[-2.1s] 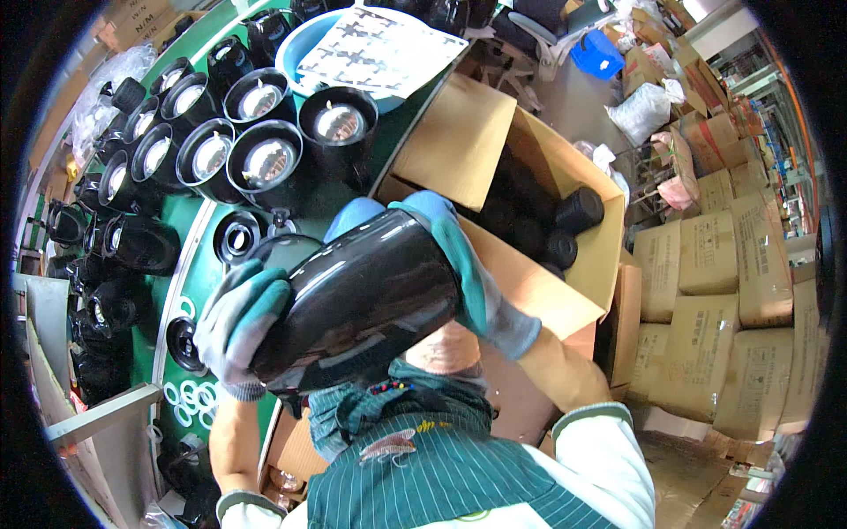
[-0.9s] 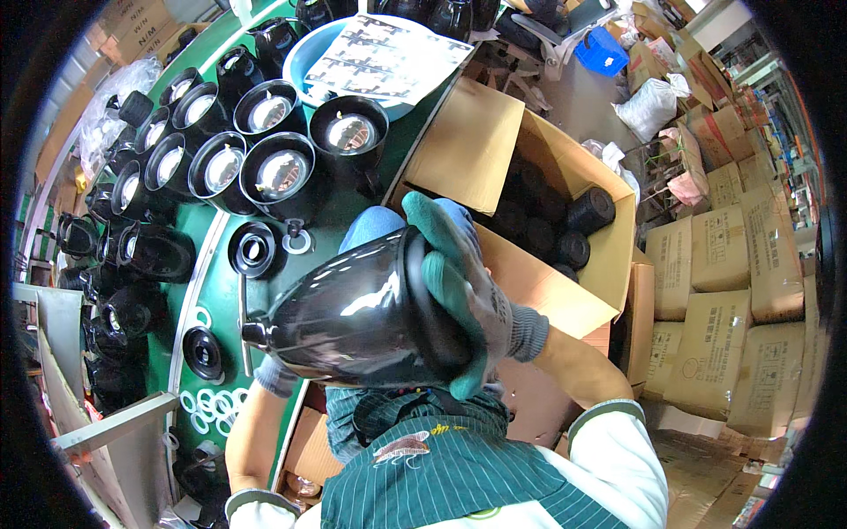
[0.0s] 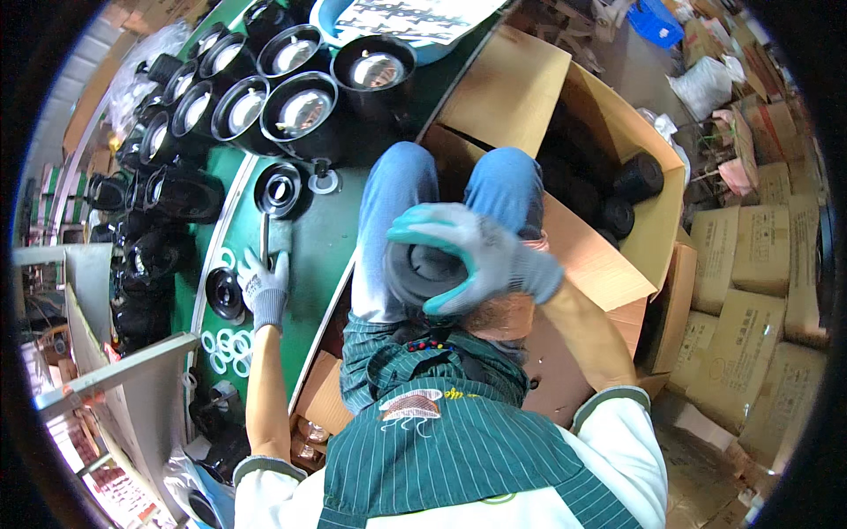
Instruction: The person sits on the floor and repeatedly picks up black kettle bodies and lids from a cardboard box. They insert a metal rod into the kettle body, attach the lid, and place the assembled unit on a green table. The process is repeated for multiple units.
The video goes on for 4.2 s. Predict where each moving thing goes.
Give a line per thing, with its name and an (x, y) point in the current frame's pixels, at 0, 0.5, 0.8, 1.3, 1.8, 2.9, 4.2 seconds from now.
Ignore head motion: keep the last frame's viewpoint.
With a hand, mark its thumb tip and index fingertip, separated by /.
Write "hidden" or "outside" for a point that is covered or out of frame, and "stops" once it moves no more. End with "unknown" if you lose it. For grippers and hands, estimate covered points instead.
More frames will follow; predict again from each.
black kettle body: (423, 284) (428, 287) (424, 302) (418, 324) (418, 324) (446, 242) (157, 294)
metal T-handle wrench: (265, 251) (439, 227) (425, 208) (440, 278) (437, 262) (280, 232) (282, 241)
round black lid: (427, 268) (439, 270) (437, 274) (433, 282) (418, 282) (523, 207) hidden
left hand: (284, 255)/(250, 243) (422, 271)/(425, 209) (450, 267)/(406, 217) (413, 288)/(410, 205) (480, 211)/(494, 198) (286, 249)/(259, 238) (156, 279)/(142, 291)
right hand: (443, 308)/(410, 230) (526, 182)/(462, 160) (416, 174)/(396, 167) (508, 246)/(485, 253) (445, 394)/(457, 368) (510, 277)/(514, 207) (430, 200)/(402, 209)

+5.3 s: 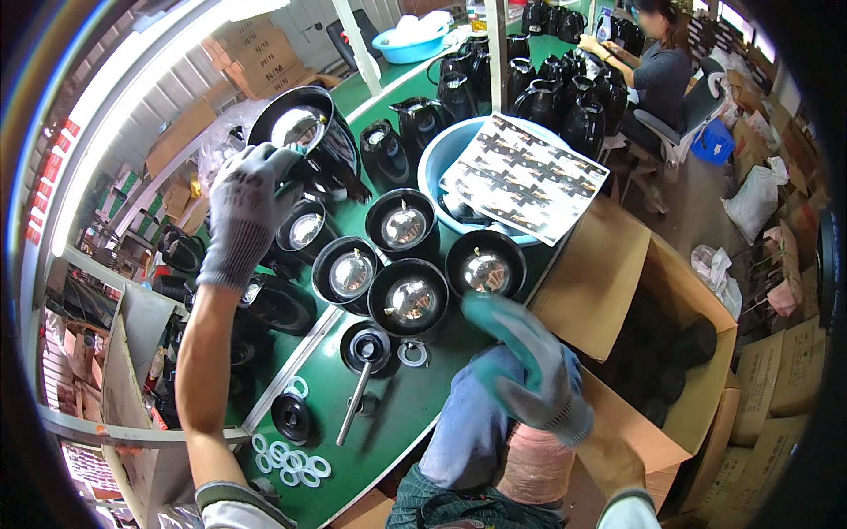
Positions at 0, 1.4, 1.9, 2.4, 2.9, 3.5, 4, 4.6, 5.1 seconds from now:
black kettle body: (311, 143) (346, 427) (424, 439) (446, 458) (445, 480) (462, 446) (462, 489) (463, 455) (446, 454)
round black lid: hidden hidden (634, 324) (522, 463) (513, 497) (557, 462) outside (549, 454) (531, 460)
left hand: (291, 196)/(285, 171) (411, 409)/(409, 396) (423, 415)/(424, 397) (449, 445)/(457, 419) (450, 454)/(456, 426) (408, 431)/(406, 406) (437, 458)/(442, 435) (404, 446)/(402, 425) (394, 440)/(388, 413)
right hand: (474, 375)/(470, 320) (600, 344)/(630, 322) (616, 347)/(644, 313) (510, 522)/(505, 454) outside/(502, 480) (556, 497)/(559, 391) outside/(527, 473) (540, 450)/(538, 383) (525, 464)/(532, 397)

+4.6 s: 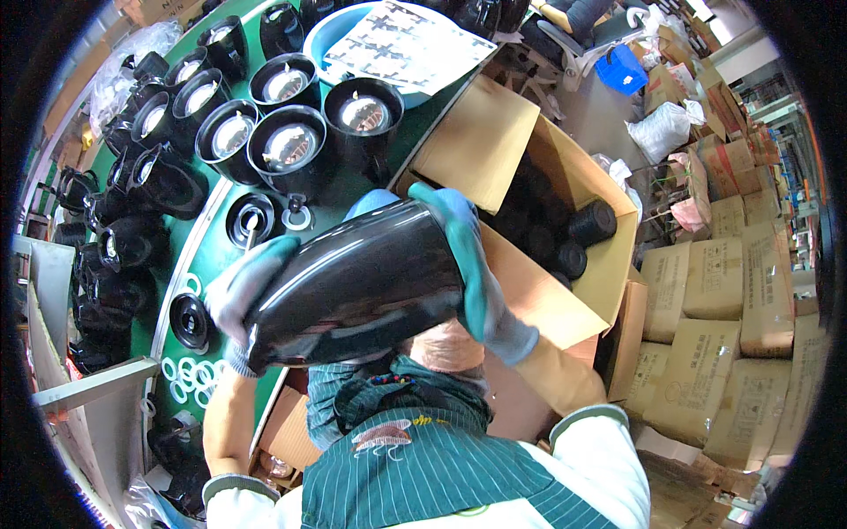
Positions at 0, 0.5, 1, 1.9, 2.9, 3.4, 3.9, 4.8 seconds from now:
black kettle body: (355, 287) (337, 289) (352, 287) (394, 324) (387, 338) (387, 338) (394, 317) (259, 6)
metal T-handle wrench: (249, 249) (249, 249) (249, 249) (320, 240) (401, 288) (371, 321) (241, 290) (248, 275)
round black lid: (450, 258) (430, 264) (469, 271) (403, 302) (401, 317) (388, 318) (409, 292) hidden
left hand: (290, 286)/(284, 259) (279, 284)/(269, 250) (304, 291)/(289, 248) (301, 287)/(298, 243) (391, 234)/(410, 212) (328, 204)/(350, 188) (260, 308)/(231, 297) (238, 24)/outside
right hand: (440, 265)/(426, 199) (425, 281)/(422, 212) (479, 262)/(451, 189) (430, 340)/(402, 237) (460, 392)/(470, 373) (437, 391)/(438, 293) (420, 365)/(435, 269) (478, 158)/(429, 149)

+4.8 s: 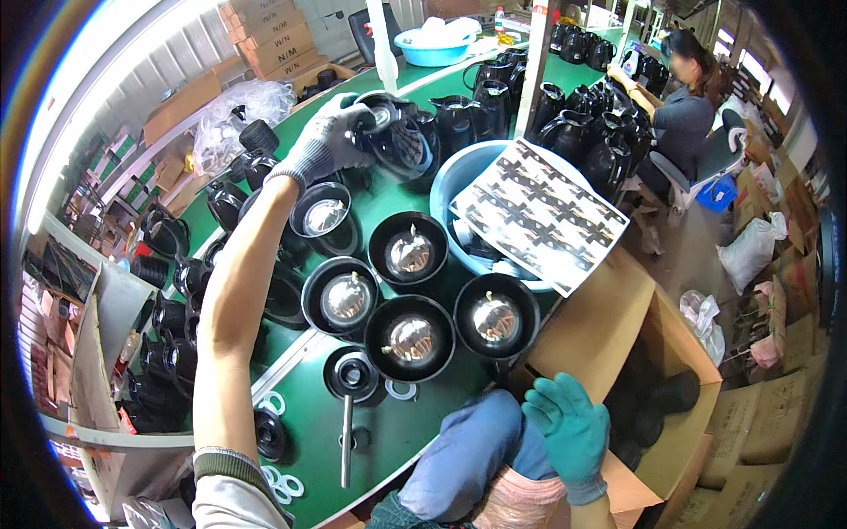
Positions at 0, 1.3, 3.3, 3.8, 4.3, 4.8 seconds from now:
black kettle body: (394, 138) (398, 178) stops
black kettle body: hidden (359, 134) (344, 473) (427, 476) (463, 491) (451, 517)
round black lid: hidden hidden hidden (661, 358) (551, 496) outside
left hand: (369, 153)/(377, 115) (350, 146)/(350, 132) (425, 451)/(422, 436) (431, 470)/(431, 455) (452, 482)/(463, 465) (436, 495)/(456, 477)
right hand: (603, 403)/(560, 375) (548, 397)/(524, 387) (613, 350)/(639, 347) (649, 353)/(670, 352) outside/(556, 493) outside/(549, 524)

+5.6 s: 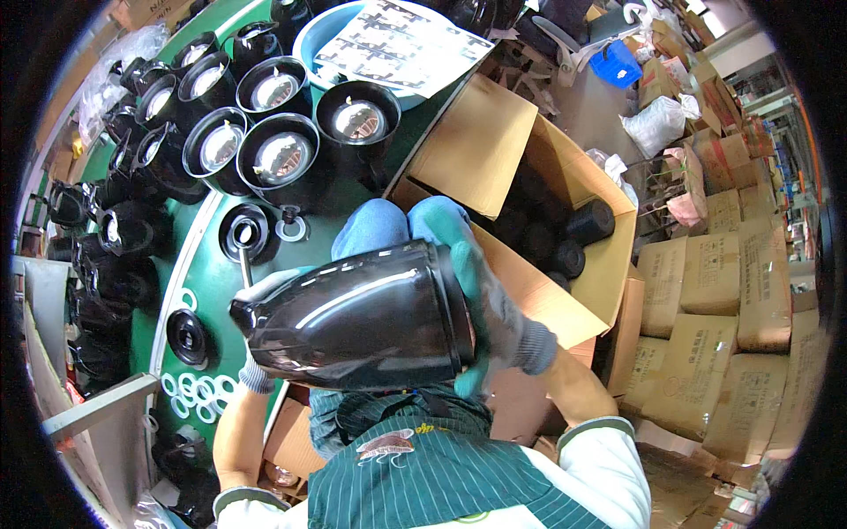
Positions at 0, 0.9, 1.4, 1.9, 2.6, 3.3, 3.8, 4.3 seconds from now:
black kettle body: (351, 317) (344, 301) (336, 331) (383, 311) (376, 360) (351, 334) (175, 382) (108, 329)
round black lid: (454, 311) (439, 274) (430, 348) (495, 295) (485, 367) (463, 307) (221, 337) hidden
left hand: (298, 300)/(303, 280) (259, 304)/(279, 286) (286, 297)/(292, 271) (303, 305)/(300, 265) (290, 328)/(303, 305) (256, 310)/(279, 284) (200, 445)/(121, 365) (119, 325)/(82, 330)
right hand: (449, 395)/(460, 244) (443, 338)/(428, 225) (426, 427)/(415, 292) (498, 340)/(495, 246) (464, 400)/(471, 336) (446, 327)/(448, 271) (369, 309)/(341, 287) (408, 265)/(385, 259)

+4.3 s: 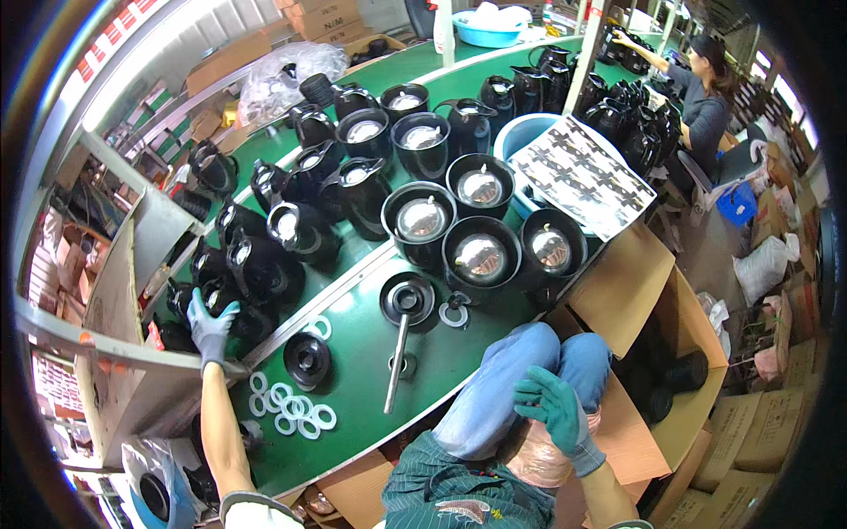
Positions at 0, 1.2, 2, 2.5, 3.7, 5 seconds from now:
black kettle body: (421, 145) (503, 222) (540, 399) (417, 361) (519, 424) (479, 397)
round black lid: hidden hidden hidden hidden (599, 440) (563, 407)
left hand: (237, 308)/(192, 287) (417, 266)/(447, 231) (460, 349)/(479, 330) (424, 357)/(442, 367) (482, 391)/(495, 391) (393, 346)/(433, 347)
right hand: (553, 385)/(532, 373) (564, 364)/(607, 268) (590, 469)/(592, 426) (603, 364)/(620, 354) (576, 495)/(621, 395) (608, 414)/(601, 364)

